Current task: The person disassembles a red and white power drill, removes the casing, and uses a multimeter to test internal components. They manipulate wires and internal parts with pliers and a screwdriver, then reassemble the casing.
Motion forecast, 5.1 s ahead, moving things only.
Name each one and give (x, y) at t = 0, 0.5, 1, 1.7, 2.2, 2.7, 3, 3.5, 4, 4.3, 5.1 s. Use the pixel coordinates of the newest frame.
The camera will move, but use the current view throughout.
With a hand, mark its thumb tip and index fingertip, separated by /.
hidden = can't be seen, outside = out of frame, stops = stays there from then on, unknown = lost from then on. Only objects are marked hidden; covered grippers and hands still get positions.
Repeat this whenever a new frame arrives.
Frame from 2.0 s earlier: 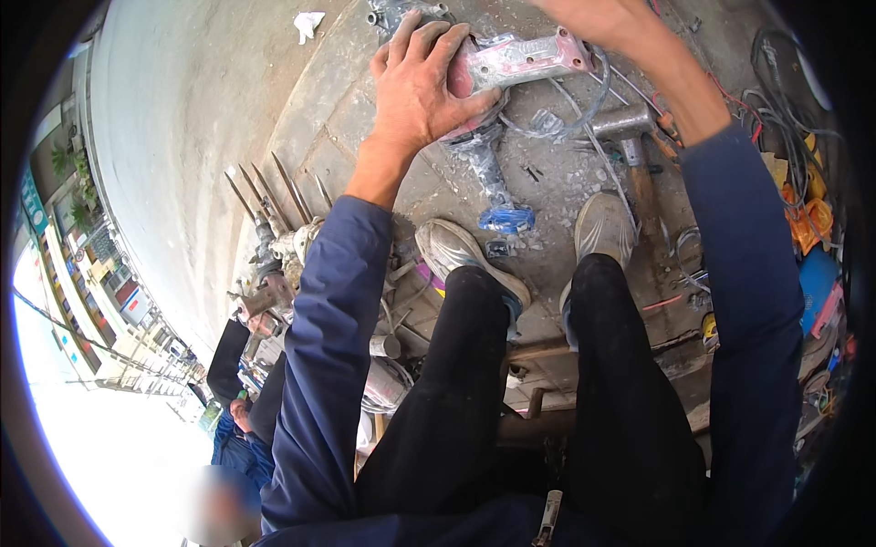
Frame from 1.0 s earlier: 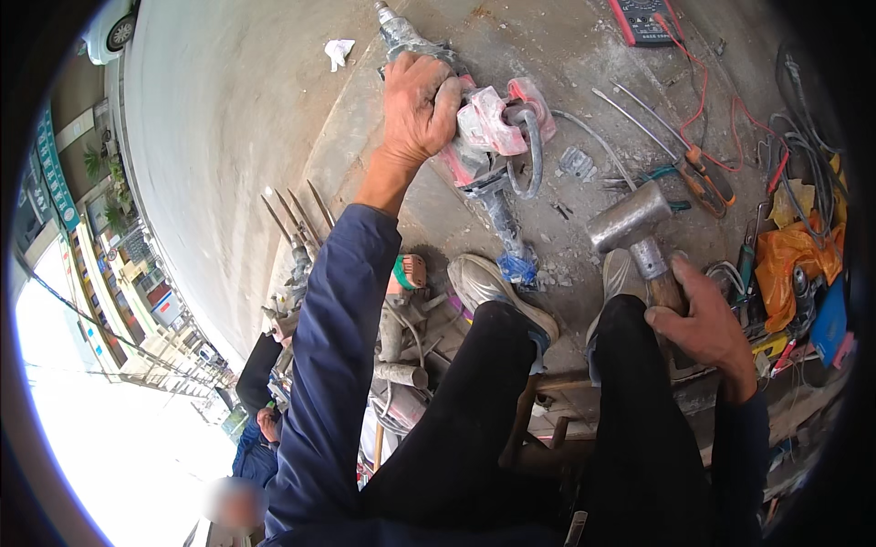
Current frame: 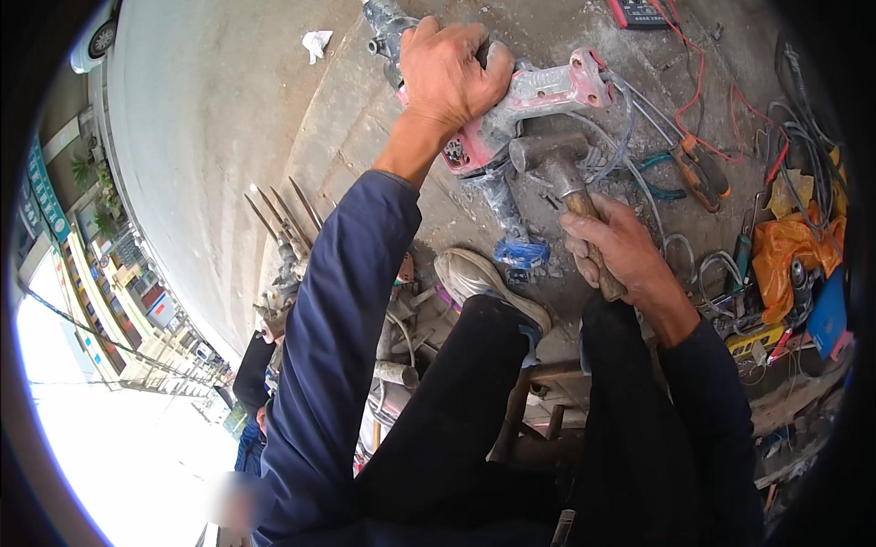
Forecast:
red and white power drill: (452, 109) (455, 112) (454, 111) (447, 106) (456, 98) (461, 79) (463, 85) (469, 77) (458, 82) (454, 90) (435, 77)
red and white handle cover: (545, 90) (552, 89) (545, 93) (529, 68) (556, 75) (552, 76) (554, 72) (519, 94) (499, 104) (418, 48) (574, 82)
wooden-handled steel hammer: (568, 185) (590, 187) (565, 190) (565, 186) (700, 201) (743, 183) hidden hidden hidden hidden hidden
left hand: (499, 50)/(480, 54) (509, 52)/(492, 50) (503, 51)/(486, 52) (478, 34)/(459, 43) (514, 45)/(500, 36) (492, 112)/(427, 82) (534, 170)/(473, 161) (508, 167)/(460, 154) (476, 174)/(443, 152) (465, 172)/(429, 148) (399, 150)/(380, 124)
right hand: (569, 216)/(571, 221) (574, 216)/(576, 218) (555, 224)/(560, 227) (558, 233)/(564, 234) (692, 259)/(700, 269) (733, 205)/(744, 199) (622, 110)/(619, 52) (552, 109)/(531, 62) (528, 119)/(526, 82) (455, 75)/(465, 26) (603, 106)/(604, 60)

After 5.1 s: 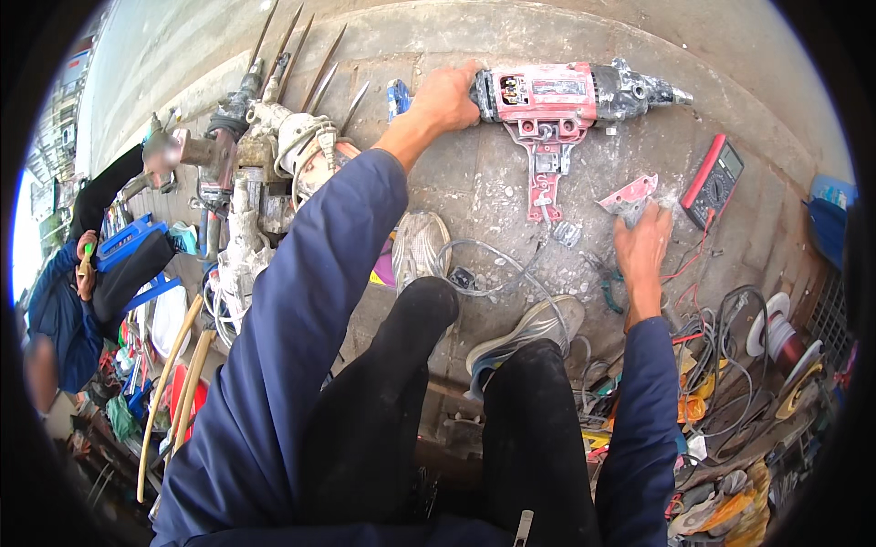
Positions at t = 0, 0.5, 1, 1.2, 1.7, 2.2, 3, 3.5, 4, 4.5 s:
red and white power drill: (552, 96) (551, 91) (561, 97) (543, 90) (542, 101) (533, 134) stops
small grey trigger switch: (547, 161) (547, 161) (547, 161) (547, 161) (547, 161) (547, 161) (524, 202) (523, 206) (519, 237) (510, 242)
left hand: (469, 105)/(476, 73) (504, 156)/(498, 141) (546, 205)/(540, 203) (536, 185)/(527, 184) (530, 187)/(535, 189) (514, 221)/(523, 204) (513, 215)/(518, 198) (522, 229)/(524, 203) (500, 198)/(501, 189) (502, 189)/(505, 187)
right hand: (621, 222)/(649, 203) (568, 208)/(583, 198) (560, 210)/(559, 209) (556, 210)/(557, 208) (541, 219)/(545, 219) (527, 248)/(531, 245) (536, 206)/(546, 200) (540, 204)/(554, 198) (513, 248)/(534, 241) (520, 251)/(517, 240)

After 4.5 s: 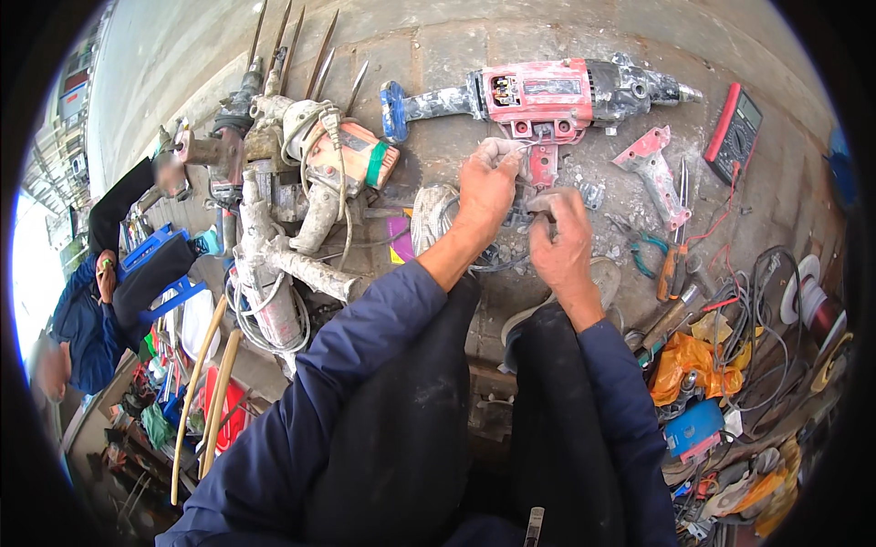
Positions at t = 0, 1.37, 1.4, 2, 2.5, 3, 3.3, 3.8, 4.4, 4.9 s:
red and white power drill: (542, 93) (543, 92) (543, 93) (543, 89) (538, 89) (542, 86) (557, 75) (555, 71) (548, 76) (537, 72)
small grey trigger switch: (528, 202) hidden hidden hidden hidden (514, 161) stops
left hand: (518, 154)/(521, 152) (541, 150)/(533, 124) (543, 150)/(535, 123) (538, 142)/(536, 127) (532, 142)/(522, 114) (542, 132)/(529, 100) (548, 107)/(528, 77) (539, 105)/(526, 84) (521, 74)/(516, 82) (456, 57)/(452, 57)
right hand: (543, 216)/(539, 205) (556, 146)/(580, 146) (556, 146)/(580, 145) (574, 129)/(568, 135) (559, 176)/(567, 177) (549, 188)/(552, 195) (599, 159)/(594, 186) (608, 126)/(592, 163) (607, 159)/(622, 141) (720, 288)/(724, 282)

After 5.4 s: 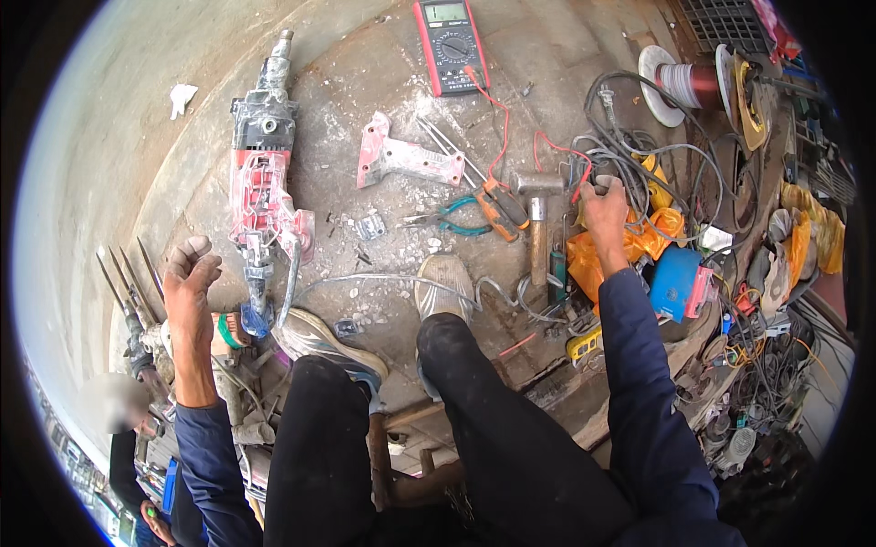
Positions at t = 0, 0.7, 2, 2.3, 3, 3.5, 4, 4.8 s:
red multimeter probe: (580, 185) (605, 140) (565, 202) (554, 259) (561, 257) (352, 340) (348, 265) (392, 203)
black multimeter probe: hidden hidden (582, 183) (551, 196) (610, 249) (443, 327) (450, 274) (459, 199)
left hand: (208, 256)/(205, 240) (216, 255)/(215, 243) (239, 256)/(253, 253) (240, 254)/(254, 250) (239, 250)/(256, 244) (377, 363)/(349, 277) (323, 330)/(336, 308) (324, 262)/(322, 264)
right hand: (587, 184)/(600, 181) (607, 143)/(609, 135) (579, 172)/(574, 179) (535, 200)/(556, 199) (603, 181)/(605, 199) (425, 139)/(424, 196) (420, 140)/(353, 185) (423, 163)/(404, 174)

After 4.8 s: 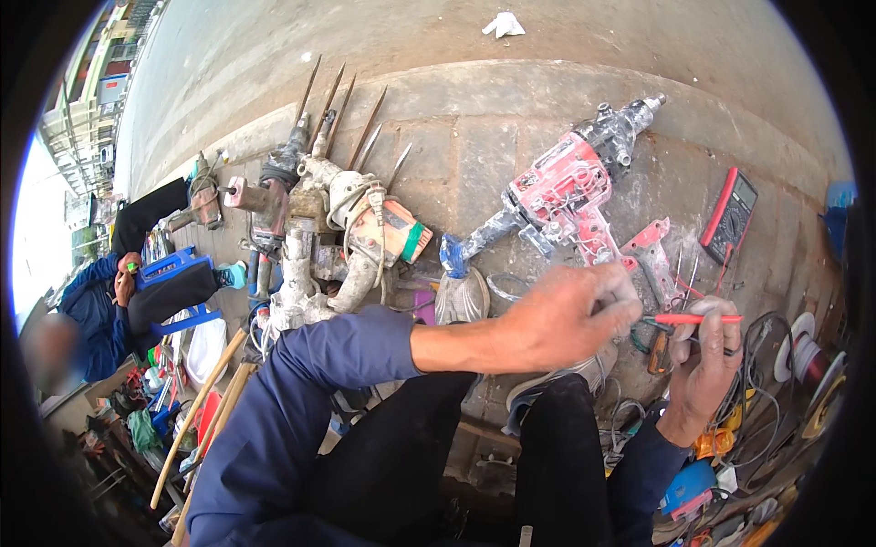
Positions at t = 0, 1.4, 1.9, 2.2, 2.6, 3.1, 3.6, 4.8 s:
red multimeter probe: (691, 319) (660, 195) (635, 220) (630, 218) (620, 218) (615, 227) (628, 211) (596, 192)
black multimeter probe: (714, 349) (662, 221) (628, 249) (621, 246) (614, 247) (622, 253) (609, 233) (599, 238)
small grey trigger switch: (538, 241) (546, 230) (556, 242) (556, 245) (556, 244) (564, 239) (561, 240) (552, 242)
left hand: (632, 311)/(621, 307) (552, 239)/(536, 216) (558, 261)/(566, 225) (559, 263)/(569, 232) (561, 265)/(569, 237) (581, 260)/(581, 244) (578, 255)/(575, 241) (571, 258)/(568, 244)
right hand: (717, 314)/(700, 305) (656, 190)/(649, 185) (624, 222)/(617, 217) (612, 222)/(609, 219) (603, 220)/(600, 209) (598, 230)/(595, 215) (618, 227)/(609, 203) (594, 199)/(596, 188)

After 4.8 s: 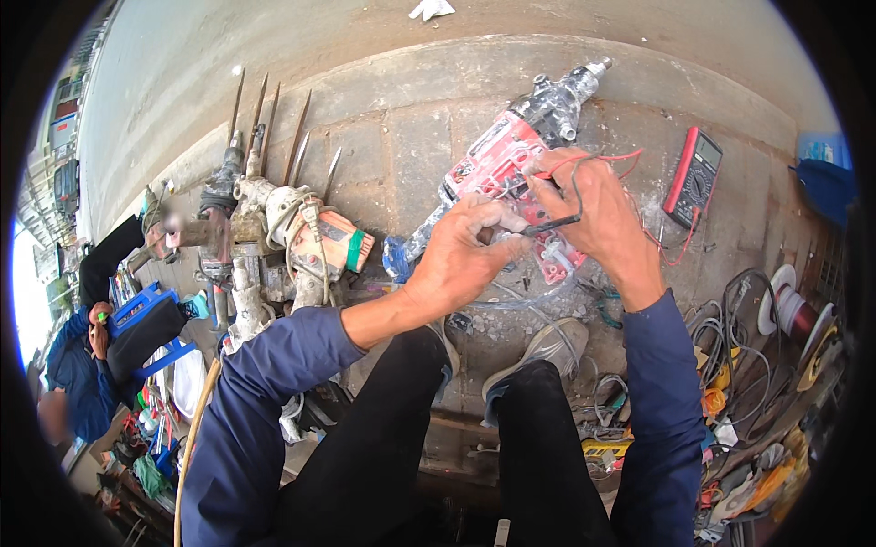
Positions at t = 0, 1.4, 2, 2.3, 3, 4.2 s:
red multimeter probe: (543, 175) (535, 169) (543, 166) (547, 168) (569, 171) (484, 144)
black multimeter probe: (552, 224) (531, 223) (533, 224) (539, 224) (558, 226) (562, 225)
right hand: (542, 182)/(543, 170) (535, 185)/(538, 177) (536, 176)/(542, 170) (542, 179)/(548, 182) (553, 177)/(554, 174) (477, 158)/(479, 154)

